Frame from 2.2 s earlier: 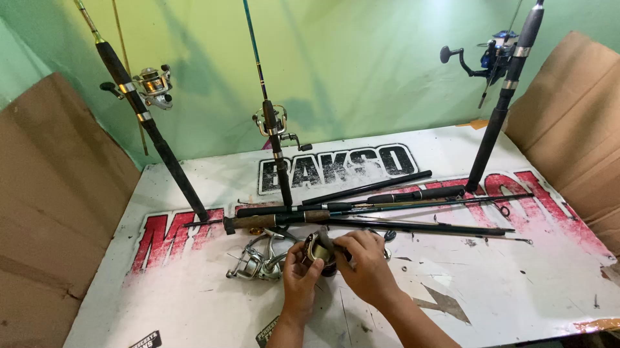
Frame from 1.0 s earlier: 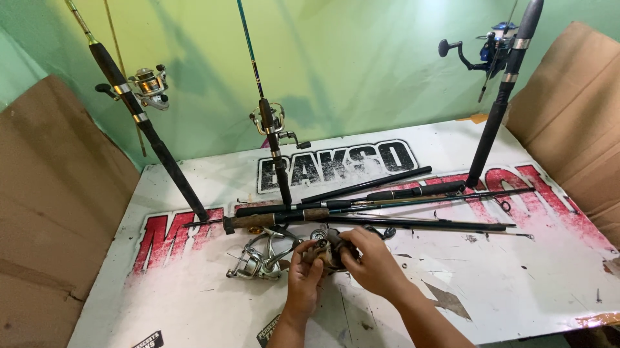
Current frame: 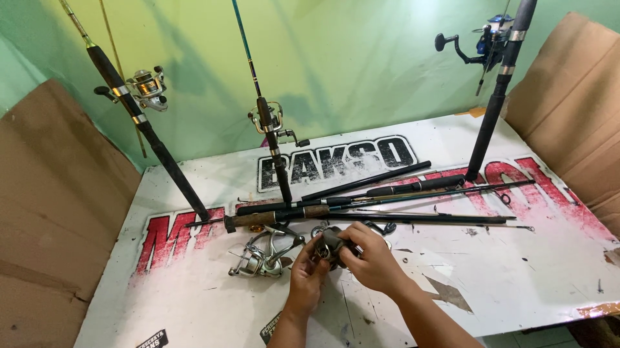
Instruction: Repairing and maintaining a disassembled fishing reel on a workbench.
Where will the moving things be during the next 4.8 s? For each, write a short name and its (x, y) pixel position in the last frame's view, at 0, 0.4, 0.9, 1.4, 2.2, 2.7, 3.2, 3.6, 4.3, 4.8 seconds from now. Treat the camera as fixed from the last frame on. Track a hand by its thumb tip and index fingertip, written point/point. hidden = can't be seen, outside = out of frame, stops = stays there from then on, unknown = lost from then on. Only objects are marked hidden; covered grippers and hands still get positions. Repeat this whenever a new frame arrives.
left hand: (328, 261)/(322, 236) (328, 261)/(322, 236) (320, 260)/(325, 236) (315, 257)/(322, 236) (309, 254)/(317, 232) (313, 253)/(321, 233) (315, 254)/(322, 233) (309, 251)/(316, 233) (317, 255)/(324, 235) (313, 256)/(318, 235)

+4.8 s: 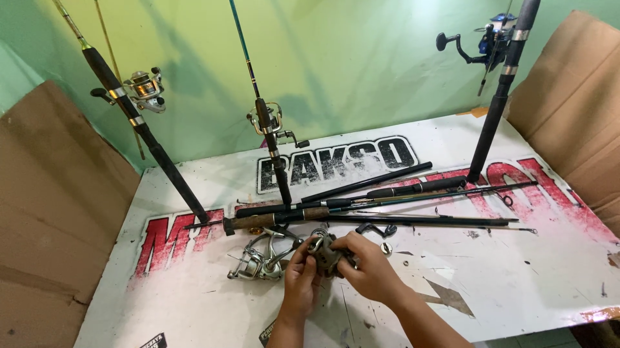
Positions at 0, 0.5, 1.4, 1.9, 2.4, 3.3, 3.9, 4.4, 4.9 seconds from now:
left hand: (311, 258)/(317, 237) (308, 261)/(313, 235) (306, 262)/(311, 243) (305, 265)/(311, 247) (310, 265)/(317, 249) (314, 268)/(326, 250) (314, 265)/(323, 249) (310, 263)/(321, 245) (314, 260)/(319, 242)

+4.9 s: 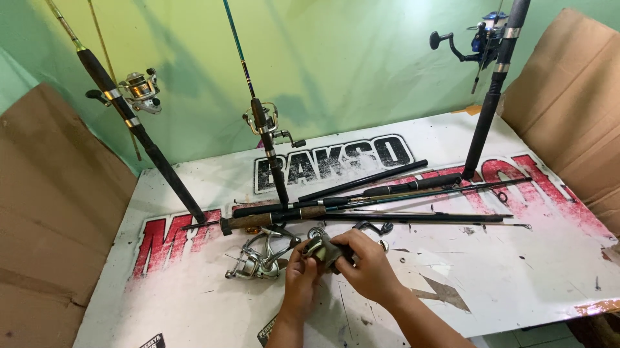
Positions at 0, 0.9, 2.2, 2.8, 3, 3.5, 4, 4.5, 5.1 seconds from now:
small gray cloth: (332, 251) (328, 255) (329, 258) (344, 260) (342, 259) (348, 250) (344, 251) (341, 253) (343, 256)
left hand: (311, 259)/(316, 241) (321, 265)/(309, 248) (320, 268)/(310, 249) (314, 263)/(320, 249) (311, 260)/(305, 231) (324, 263)/(313, 232) (327, 264)/(311, 234) (317, 262)/(307, 232) (312, 257)/(314, 243)
right hand: (338, 258)/(331, 243) (326, 266)/(327, 255) (332, 272)/(331, 259) (348, 258)/(334, 241) (343, 252)/(333, 242) (336, 250)/(335, 241) (336, 252)/(332, 242) (339, 251)/(332, 242) (335, 255)/(332, 244)

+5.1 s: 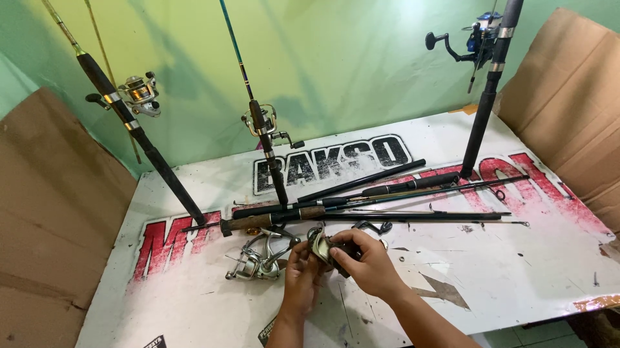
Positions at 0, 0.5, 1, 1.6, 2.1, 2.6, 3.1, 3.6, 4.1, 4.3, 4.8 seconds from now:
small gray cloth: (342, 254) (330, 245) (331, 246) (327, 247) (328, 245) (331, 242) (329, 242) (330, 237) (329, 233) stops
left hand: (312, 256)/(314, 242) (317, 261)/(308, 242) (325, 266)/(312, 247) (323, 265)/(309, 245) (320, 265)/(311, 250) (324, 267)/(311, 254) (320, 265)/(308, 252) (313, 253)/(305, 239) (319, 253)/(304, 236) stops

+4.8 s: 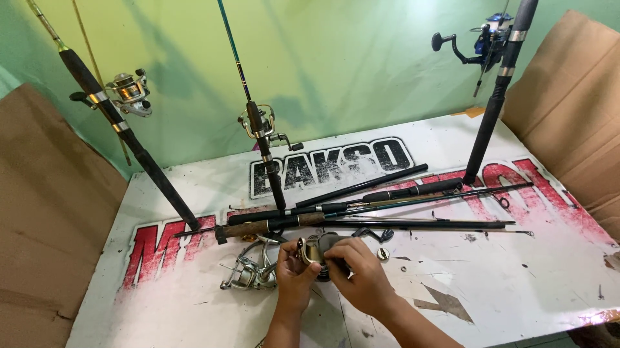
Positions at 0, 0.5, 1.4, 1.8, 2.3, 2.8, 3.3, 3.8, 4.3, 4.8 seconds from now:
small gray cloth: (329, 243) (329, 244) (328, 247) (331, 245) (329, 246) (330, 247) (332, 248) (347, 261) stops

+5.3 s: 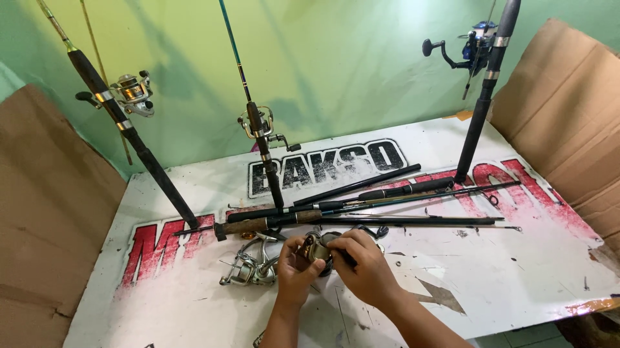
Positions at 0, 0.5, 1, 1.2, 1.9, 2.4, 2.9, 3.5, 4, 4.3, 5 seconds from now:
left hand: (321, 264)/(305, 246) (319, 263)/(304, 244) (316, 262)/(305, 240) (312, 260)/(304, 237) (317, 262)/(315, 238) (319, 261)/(317, 237) (320, 263)/(319, 238) (315, 263)/(315, 239) stops

